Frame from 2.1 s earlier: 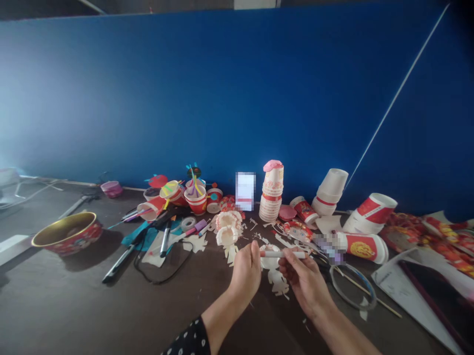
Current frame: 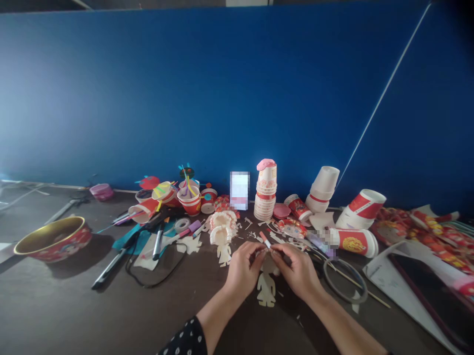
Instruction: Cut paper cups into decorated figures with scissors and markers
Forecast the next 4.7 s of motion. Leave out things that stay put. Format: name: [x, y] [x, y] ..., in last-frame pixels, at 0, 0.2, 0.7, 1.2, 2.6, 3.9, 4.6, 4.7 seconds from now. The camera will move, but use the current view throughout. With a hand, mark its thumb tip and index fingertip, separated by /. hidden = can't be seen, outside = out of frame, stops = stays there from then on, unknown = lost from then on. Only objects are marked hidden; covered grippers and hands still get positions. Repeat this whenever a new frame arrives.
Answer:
cut paper cup figure with curled hair: [267, 276] [267, 276] [266, 278] [260, 270] [269, 272] stops
left hand: [264, 251]/[268, 248] [264, 252]/[268, 252] [266, 252]/[270, 252] [255, 244]/[258, 239] [264, 252]/[266, 249] [266, 253]/[267, 251] stops

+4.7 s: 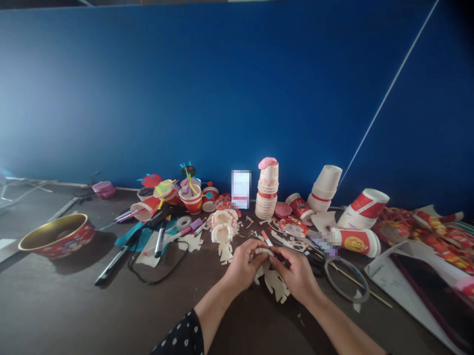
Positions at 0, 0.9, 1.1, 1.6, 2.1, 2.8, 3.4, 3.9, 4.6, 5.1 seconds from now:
cut paper cup figure with curled hair: [270, 271] [266, 255] [267, 257] [266, 251] [270, 254] [272, 256] [265, 252] [273, 252] stops
left hand: [268, 253]/[271, 249] [264, 250]/[259, 235] [265, 252]/[260, 236] [268, 247]/[268, 250] [271, 250]/[272, 254] [275, 251]/[276, 251] [269, 247]/[268, 250] [270, 246]/[269, 257] [273, 251]/[272, 256] [273, 251]/[273, 254]
right hand: [271, 256]/[267, 250] [275, 251]/[277, 240] [272, 254]/[275, 239] [276, 251]/[272, 239] [274, 251]/[267, 247] [275, 251]/[265, 245] [274, 253]/[266, 244] [276, 248]/[267, 249] [274, 251]/[265, 247] [273, 252]/[265, 247]

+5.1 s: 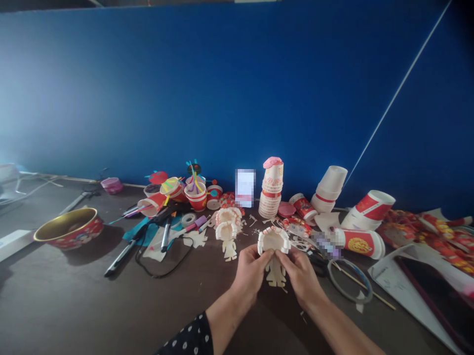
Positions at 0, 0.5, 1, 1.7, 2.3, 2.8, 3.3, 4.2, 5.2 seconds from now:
cut paper cup figure with curled hair: [274, 252] [273, 252] [274, 254] [274, 252] [272, 251] [272, 251] [275, 252] [263, 244] [236, 233]
left hand: [277, 249]/[276, 253] [274, 248]/[274, 252] [277, 250]/[276, 254] [278, 249]/[277, 252] [276, 248]/[276, 251] [278, 248]/[275, 253] [279, 249]/[278, 253] [266, 241]/[265, 246] unknown

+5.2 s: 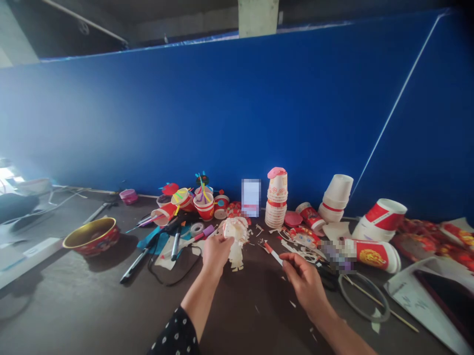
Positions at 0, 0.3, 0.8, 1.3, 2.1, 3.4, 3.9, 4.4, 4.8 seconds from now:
white marker with red end: [276, 256] [275, 255] [275, 255] [276, 256] [276, 256] [276, 254] [278, 258] [291, 248] [293, 249]
cut paper cup figure with curled hair: [243, 242] [236, 239] [233, 240] [234, 238] [234, 237] [232, 230] stops
right hand: [282, 261]/[279, 260] [282, 263]/[278, 261] [281, 263]/[278, 261] [281, 263]/[278, 260] [282, 263]/[278, 260] [284, 261]/[280, 258] [288, 266]/[288, 263] [304, 256]/[301, 255] [306, 253]/[300, 248]

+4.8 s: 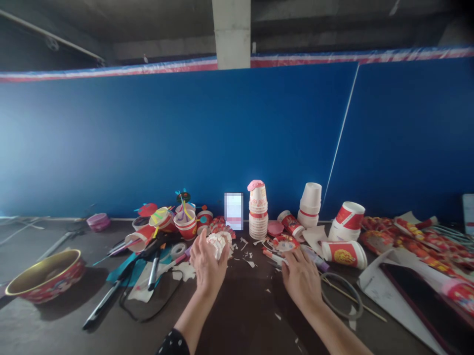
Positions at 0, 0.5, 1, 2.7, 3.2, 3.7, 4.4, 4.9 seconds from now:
white marker with red end: [276, 258] [277, 258] [279, 259] [278, 258] [278, 258] [277, 256] [290, 265] [290, 265]
cut paper cup figure with curled hair: [216, 246] hidden hidden [209, 257] stops
soft pink lump: [256, 184] [256, 184] [255, 183] [277, 227] stops
left hand: [226, 243]/[205, 228] [256, 194]/[239, 180] [262, 185]/[257, 178] [279, 225]/[276, 226] [265, 213]/[263, 213] [265, 206]/[252, 199] stops
right hand: [287, 261]/[282, 257] [281, 262]/[276, 258] [282, 262]/[275, 257] [278, 264]/[273, 261] [278, 262]/[270, 257] [279, 263]/[270, 258] [278, 240]/[277, 234] [251, 191]/[262, 181]

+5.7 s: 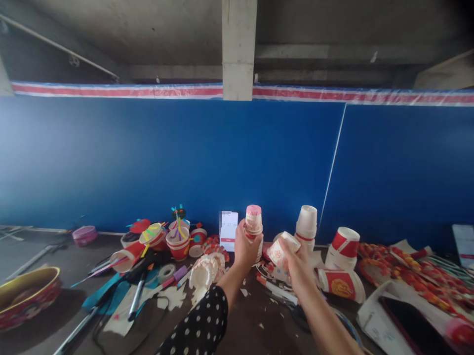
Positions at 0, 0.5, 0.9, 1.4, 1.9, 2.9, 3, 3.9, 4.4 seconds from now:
white paper cup with faint print: [283, 249] [256, 287] [248, 290] [250, 287] [249, 286] [247, 296] [247, 296] [243, 286] [244, 285]
left hand: [260, 234]/[248, 221] [259, 293]/[252, 276] [243, 277]/[249, 274] [236, 276]/[249, 275] [239, 276]/[248, 275] [241, 284]/[251, 278] [243, 287]/[249, 277] [246, 287]/[245, 273] [244, 281]/[244, 273]
right hand: [281, 237]/[287, 235] [269, 284]/[259, 269] [263, 289]/[257, 272] [249, 304]/[256, 275] [258, 303]/[259, 277] [263, 304]/[258, 304] [262, 303]/[258, 302] [268, 301]/[261, 285] [295, 293]/[292, 289]

